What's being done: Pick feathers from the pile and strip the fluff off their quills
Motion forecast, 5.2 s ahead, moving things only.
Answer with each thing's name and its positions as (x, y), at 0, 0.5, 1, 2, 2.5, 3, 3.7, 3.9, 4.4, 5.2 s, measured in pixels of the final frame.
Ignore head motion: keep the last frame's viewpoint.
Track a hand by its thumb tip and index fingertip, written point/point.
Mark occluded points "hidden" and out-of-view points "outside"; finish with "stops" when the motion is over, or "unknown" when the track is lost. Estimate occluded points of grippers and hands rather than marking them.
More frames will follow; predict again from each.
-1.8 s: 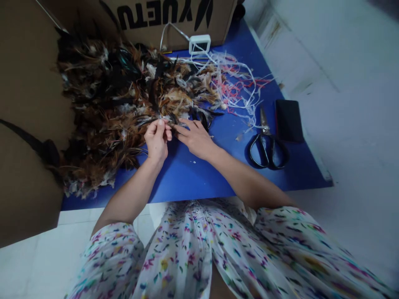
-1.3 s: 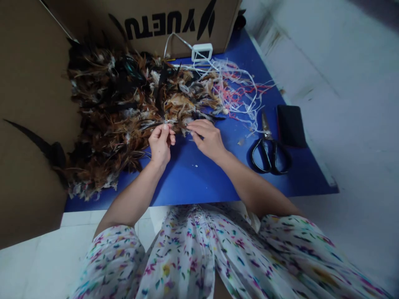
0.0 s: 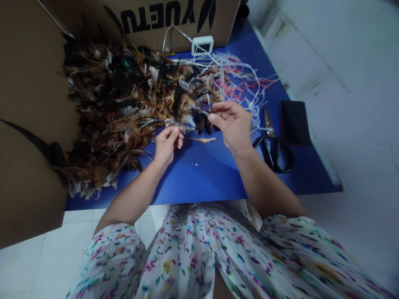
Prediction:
bunch of dark and brown feathers: (176, 112) (182, 114) (189, 116) (192, 119) (191, 119) (191, 119) (172, 111) (172, 111) (173, 111) (190, 119)
small dark feather: (204, 112) (195, 126) (195, 132) (203, 119) hidden hidden hidden hidden hidden hidden
left hand: (180, 125)/(181, 131) (183, 128)/(184, 132) (185, 129)/(186, 133) (190, 133)/(188, 139) (192, 134)/(191, 141) (194, 136)/(192, 142) (180, 123)/(180, 130) (180, 122)/(180, 130) (180, 123)/(180, 130) (192, 132)/(191, 142)
right hand: (207, 114)/(211, 106) (198, 130)/(195, 128) (196, 135)/(195, 133) (189, 134)/(195, 131) (187, 132)/(190, 135) (188, 132)/(190, 136) (196, 133)/(191, 135) (195, 132)/(193, 137) (197, 124)/(201, 125) (190, 130)/(193, 129)

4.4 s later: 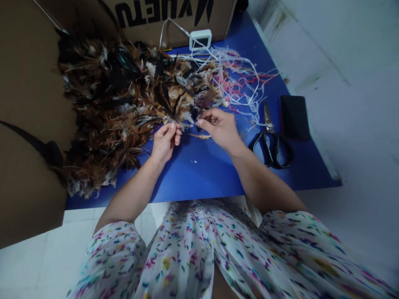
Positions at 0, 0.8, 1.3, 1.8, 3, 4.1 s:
bunch of dark and brown feathers: (171, 108) (188, 116) (190, 117) (191, 116) (167, 106) (186, 116)
left hand: (178, 120)/(178, 127) (190, 129)/(189, 139) (192, 130)/(190, 139) (191, 131)/(190, 140) (175, 119)/(176, 126) (192, 134)/(190, 140)
right hand: (195, 121)/(199, 122) (188, 127)/(191, 126) (186, 130)/(189, 131) (187, 131)/(192, 133) (203, 126)/(202, 129) (217, 103)/(217, 116)

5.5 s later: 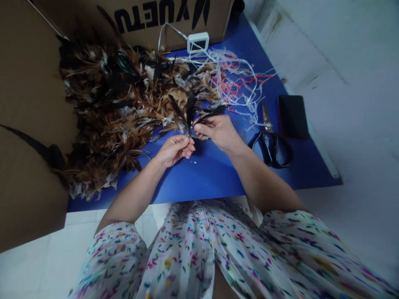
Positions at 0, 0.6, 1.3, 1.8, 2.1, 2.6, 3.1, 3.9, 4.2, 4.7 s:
bunch of dark and brown feathers: (186, 118) (186, 119) (187, 119) (185, 118) (175, 111) (162, 106) (164, 106) (170, 108) (171, 110) (175, 109)
long black feather: (210, 115) (209, 116) (205, 112) (203, 110) (201, 111) (210, 111) stops
left hand: (192, 136)/(191, 143) (192, 139)/(193, 144) (193, 141)/(193, 145) (192, 137)/(190, 142) (185, 132)/(182, 137) (172, 122)/(172, 129) (175, 124)/(174, 129) (180, 129)/(177, 131) (182, 130)/(178, 132) (184, 130)/(180, 133)
right hand: (192, 128)/(196, 129) (190, 132)/(195, 132) (189, 132)/(195, 131) (194, 125)/(194, 123) (208, 116)/(204, 113) (223, 118)/(216, 119) (213, 117)/(218, 110) (230, 110)/(223, 105) (227, 109)/(221, 104) (234, 105)/(227, 99)

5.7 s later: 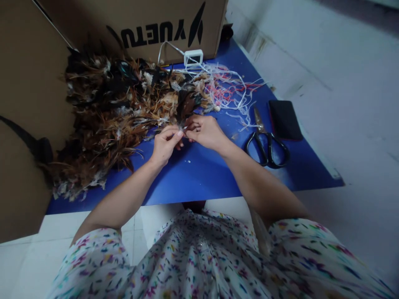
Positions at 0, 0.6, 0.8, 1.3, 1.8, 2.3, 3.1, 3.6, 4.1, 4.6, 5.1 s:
bunch of dark and brown feathers: (184, 111) (179, 108) (179, 107) (186, 115) (190, 120) (200, 127) (185, 130) (200, 139) (190, 119) (185, 116) (185, 114)
left hand: (184, 132)/(184, 137) (181, 128)/(180, 134) (180, 127)/(180, 134) (181, 130)/(177, 142) (183, 141)/(182, 147) (187, 136)/(185, 142) (178, 138)/(179, 143) (187, 141)/(188, 144) (180, 131)/(180, 138) (175, 132)/(177, 139) (179, 134)/(180, 137)
right hand: (186, 135)/(182, 130) (191, 128)/(185, 126) (194, 125)/(187, 126) (191, 124)/(187, 129) (185, 129)/(186, 133) (189, 129)/(190, 130) (185, 130)/(185, 133) (188, 132)/(189, 133) (182, 130)/(184, 133) (176, 129)/(178, 133) (180, 128)/(185, 132)

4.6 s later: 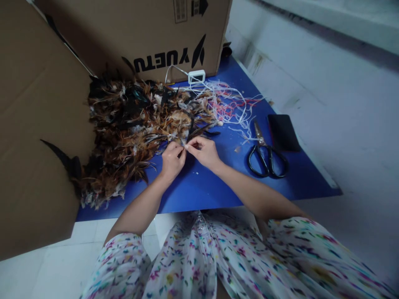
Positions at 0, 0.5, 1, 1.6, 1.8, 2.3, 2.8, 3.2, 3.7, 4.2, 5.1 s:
bunch of dark and brown feathers: (193, 134) (193, 133) (192, 129) (193, 130) (191, 132) (184, 135) (184, 138) stops
left hand: (185, 148)/(186, 153) (189, 149)/(189, 152) (189, 146)/(187, 144) (187, 146)/(186, 147) (189, 148)/(186, 149) (189, 146)/(184, 149) (190, 148)/(185, 150) (192, 149)/(183, 150) (191, 150)/(188, 150) stops
right hand: (185, 146)/(187, 148) (189, 145)/(193, 147) (190, 143)/(195, 145) (189, 144)/(196, 145) (186, 147)/(194, 147) (186, 146)/(191, 146) (191, 149)/(188, 151) (191, 148)/(189, 150) (191, 148)/(188, 151) (194, 148)/(187, 145) (191, 148)/(190, 152)

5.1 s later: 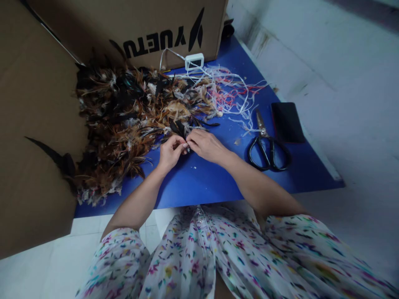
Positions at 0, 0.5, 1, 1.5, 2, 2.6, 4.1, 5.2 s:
left hand: (191, 143)/(184, 145) (189, 142)/(183, 144) (190, 144)/(185, 145) (190, 143)/(184, 144) (188, 144)/(180, 144) (187, 144)/(180, 143) (181, 141)/(178, 139) (181, 141)/(175, 137)
right hand: (188, 141)/(187, 146) (190, 141)/(184, 141) (188, 142)/(185, 145) (190, 141)/(189, 144) (189, 142)/(188, 146) (185, 143)/(186, 139) (180, 138)/(181, 139) (182, 138)/(184, 139)

